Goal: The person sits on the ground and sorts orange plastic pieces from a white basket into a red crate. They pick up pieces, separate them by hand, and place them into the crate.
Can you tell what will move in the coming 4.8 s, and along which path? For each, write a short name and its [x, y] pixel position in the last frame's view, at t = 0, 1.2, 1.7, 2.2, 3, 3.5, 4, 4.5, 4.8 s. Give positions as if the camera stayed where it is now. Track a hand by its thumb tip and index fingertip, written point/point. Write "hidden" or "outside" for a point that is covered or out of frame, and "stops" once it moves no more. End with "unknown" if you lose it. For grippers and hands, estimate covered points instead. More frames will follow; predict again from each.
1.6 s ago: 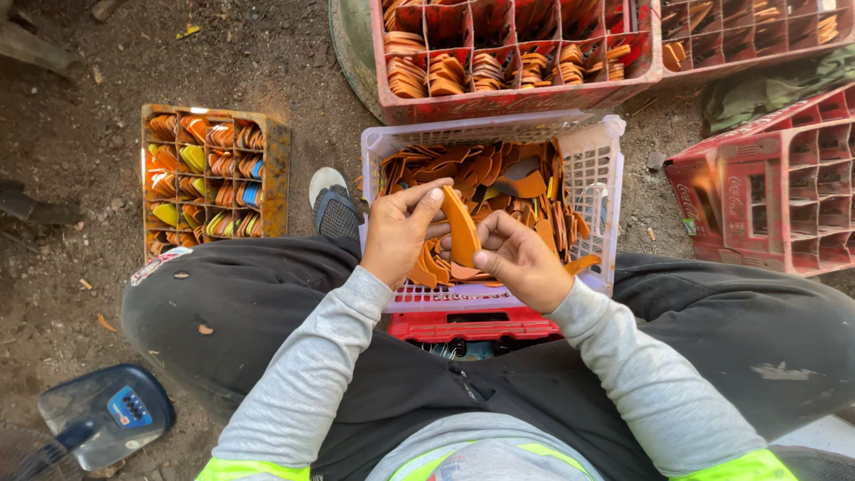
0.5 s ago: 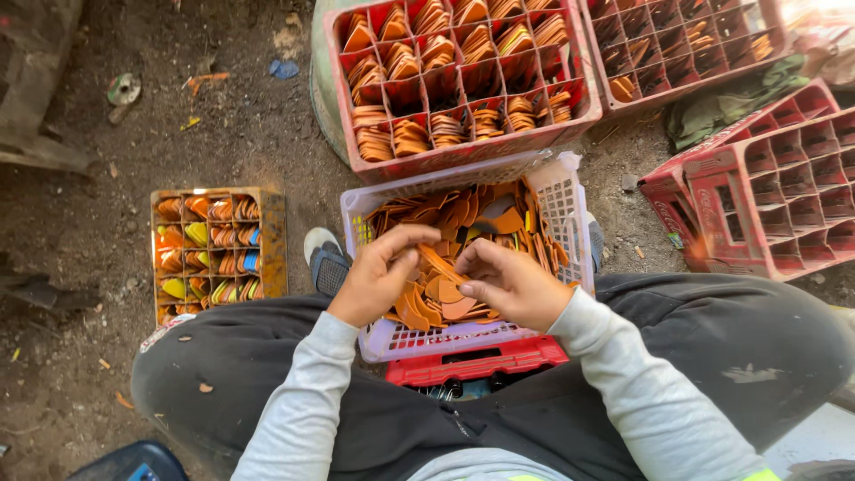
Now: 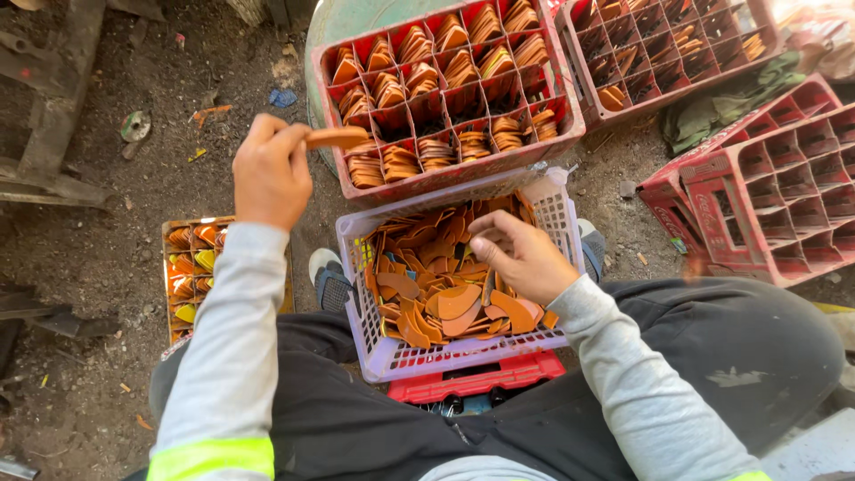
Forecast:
orange curved plastic pieces: [337, 138] [398, 155] stops
yellow curved plastic pieces: hidden hidden [464, 251] [464, 251] [464, 244] [449, 251] [445, 270] [428, 266] [425, 276]
left hand: [301, 142]/[307, 135] [354, 149]/[350, 137] [452, 261]/[459, 243] [466, 253]/[453, 241] [465, 240]/[456, 234] [429, 251]/[435, 249] [433, 285]/[433, 267] [420, 257]/[421, 232] [408, 250]/[416, 236]
right hand: [472, 244]/[470, 233] [560, 198]/[562, 181] [577, 215]/[583, 194] [572, 219]/[580, 196] [536, 227]/[546, 218] [458, 270]/[457, 240] [466, 266]/[453, 257] [430, 296]/[438, 261] [429, 317]/[432, 279]

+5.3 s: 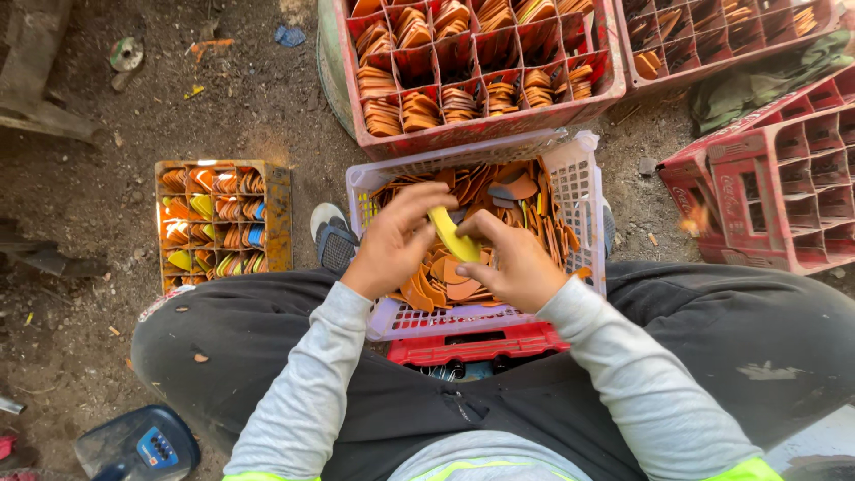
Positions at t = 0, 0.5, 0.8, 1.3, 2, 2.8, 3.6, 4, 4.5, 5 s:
yellow curved plastic pieces: [453, 235] [437, 187] [400, 61] [418, 88] [410, 91] stops
left hand: [434, 226]/[450, 201] [401, 184]/[406, 170] [373, 61]/[378, 50] [401, 90]/[408, 88] [384, 82]/[388, 76] [397, 257]/[409, 236] [404, 273]/[407, 267] [414, 302]/[408, 294] [409, 250]/[402, 233] [403, 271]/[422, 231]
right hand: [460, 271]/[463, 238] [505, 222]/[499, 197] [510, 234]/[511, 203] [522, 228]/[528, 197] [539, 216]/[548, 184] [549, 215]/[557, 185] [527, 231]/[538, 208] [514, 236]/[522, 209] [479, 269]/[487, 246] [480, 263]/[489, 240]

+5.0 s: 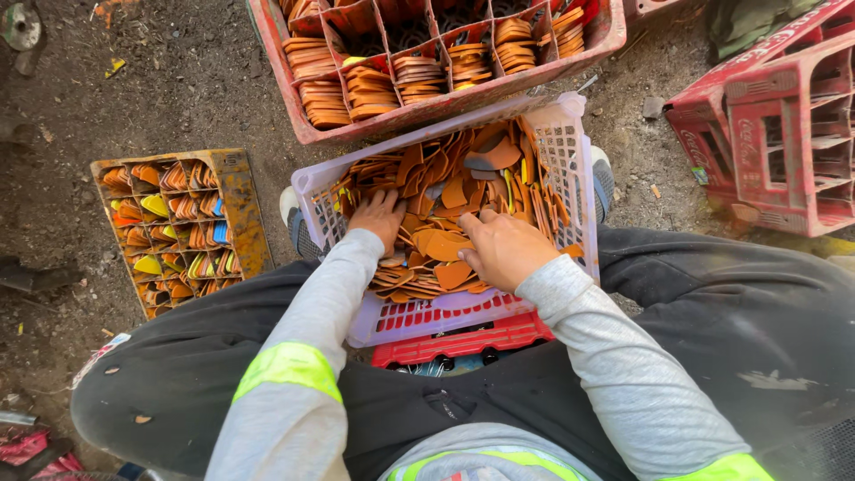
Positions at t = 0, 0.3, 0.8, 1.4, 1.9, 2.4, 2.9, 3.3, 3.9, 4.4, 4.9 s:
left hand: [385, 250]/[402, 204] [392, 251]/[410, 216] [409, 255]/[412, 221] [387, 240]/[401, 203] [418, 286]/[437, 248] [414, 261]/[425, 222] [394, 258]/[411, 220] [415, 254]/[416, 212] [410, 232]/[417, 200] [378, 245]/[383, 220] [384, 249]/[384, 236]
right hand: [462, 254]/[470, 225] [472, 243]/[479, 215] [519, 203]/[529, 171] [518, 208]/[524, 168] [518, 221]/[525, 186] [480, 260]/[484, 233] [493, 255]/[490, 242] [483, 259]/[489, 245] [486, 246]/[497, 234] [487, 230]/[492, 210] [440, 281]/[425, 239]

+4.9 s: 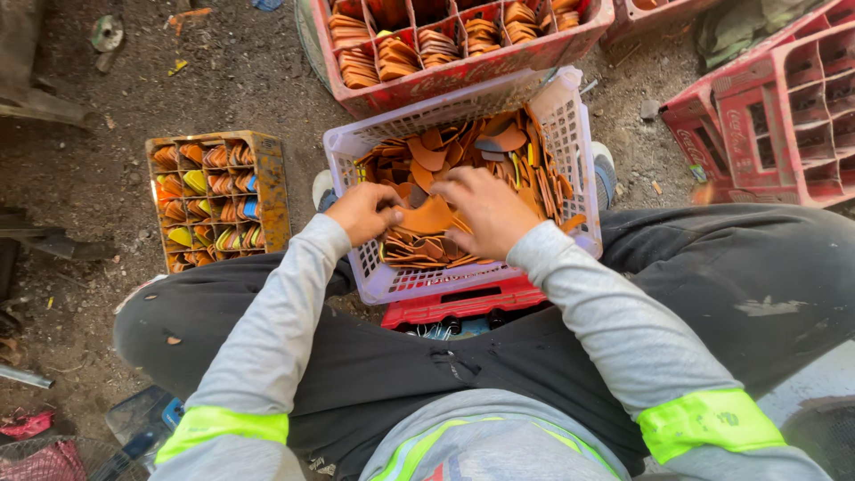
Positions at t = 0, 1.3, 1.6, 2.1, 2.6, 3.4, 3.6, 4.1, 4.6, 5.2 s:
stack of orange plastic pieces: hidden [418, 173] [386, 164] [406, 195] [401, 220] [419, 206] [421, 205] [425, 209] [405, 222] [409, 237]
orange and gray-brown plastic piece: hidden hidden hidden hidden hidden hidden hidden hidden [435, 197] [452, 226]
left hand: [401, 216]/[402, 207] [393, 153]/[406, 136] [367, 140]/[377, 122] [403, 169]/[415, 155] [412, 189]/[420, 186] [397, 169]/[412, 162] [401, 170]/[418, 162] [408, 175]/[422, 162] [396, 178]/[408, 175] [411, 198]/[429, 195]
right hand: [453, 233]/[440, 192] [424, 217]/[414, 161] [445, 192]/[442, 169] [460, 229]/[467, 220] [456, 236]/[457, 216] [427, 233]/[435, 212] [432, 228]/[439, 210] [439, 230]/[448, 213] [449, 202]/[452, 200] [454, 216]/[449, 211]

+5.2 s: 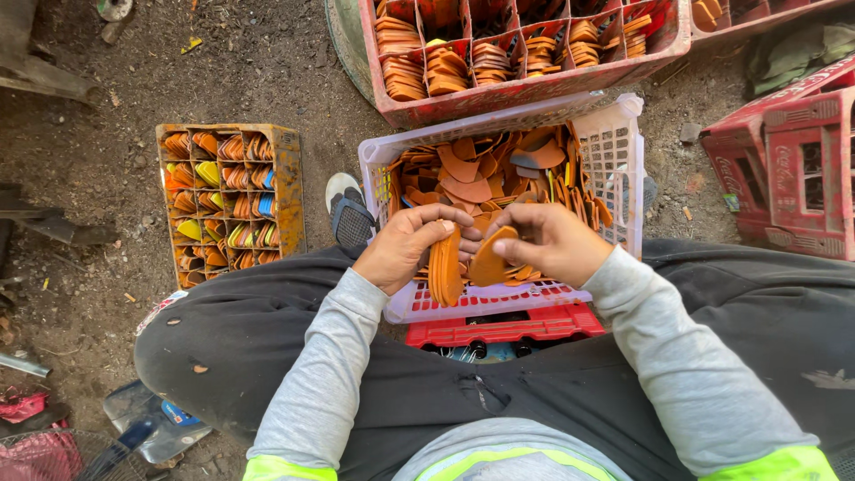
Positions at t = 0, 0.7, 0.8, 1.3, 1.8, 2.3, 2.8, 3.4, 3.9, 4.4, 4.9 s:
stack of orange plastic pieces: [445, 265] [440, 248] [444, 247] [446, 246] [428, 249] [428, 251] [416, 260] [417, 260] [415, 257] stops
orange and gray-brown plastic piece: [492, 257] [519, 243] [517, 243] [492, 225] [453, 236] hidden hidden hidden hidden hidden hidden
orange curved pieces with yellow back: hidden hidden hidden hidden hidden [464, 226] [467, 218] [468, 216] [477, 210] [450, 224] [446, 221]
left hand: [451, 223]/[469, 221] [434, 203]/[445, 202] [434, 203]/[444, 202] [433, 202]/[443, 197] [431, 199]/[441, 190] [423, 199]/[445, 191] [434, 202]/[443, 204] [428, 194]/[438, 203] [423, 192]/[441, 200] [419, 191]/[436, 187] [432, 197]/[437, 175]
right hand: [495, 246]/[489, 239] [522, 200]/[501, 205] [506, 207]/[492, 215] [478, 236]/[469, 232] [459, 259]/[472, 231] [491, 229]/[477, 219] [490, 218]/[489, 208] [490, 217]/[489, 211] [513, 196]/[496, 188] [458, 254]/[457, 214] [454, 268]/[460, 233]

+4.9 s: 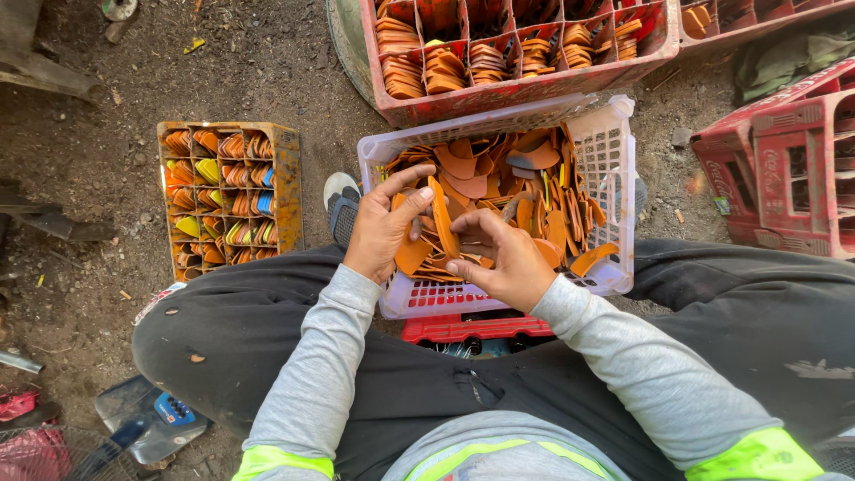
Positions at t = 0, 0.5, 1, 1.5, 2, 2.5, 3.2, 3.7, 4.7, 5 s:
stack of orange plastic pieces: [410, 249] [410, 249] [408, 244] [400, 230] [392, 215] [385, 207] [380, 217] [376, 244] [447, 229] [441, 225]
orange curved pieces with yellow back: [442, 218] [444, 221] [449, 226] [470, 212] [487, 65] [443, 22] [433, 28] stops
left hand: [429, 194]/[434, 173] [439, 204]/[440, 177] [447, 210]/[447, 185] [468, 219]/[466, 193] [413, 166]/[423, 164] [365, 168]/[394, 144] [366, 173]/[382, 157] [375, 190]/[393, 181] [433, 183]/[448, 187] [429, 189]/[441, 180]
right hand: [450, 263]/[456, 229] [454, 266]/[456, 234] [452, 267]/[456, 235] [465, 233]/[476, 216] [516, 73]/[521, 52] [451, 19]/[448, 9] [477, 82]/[471, 65] [487, 233]/[492, 216] [450, 250]/[464, 232] [448, 253]/[456, 235]

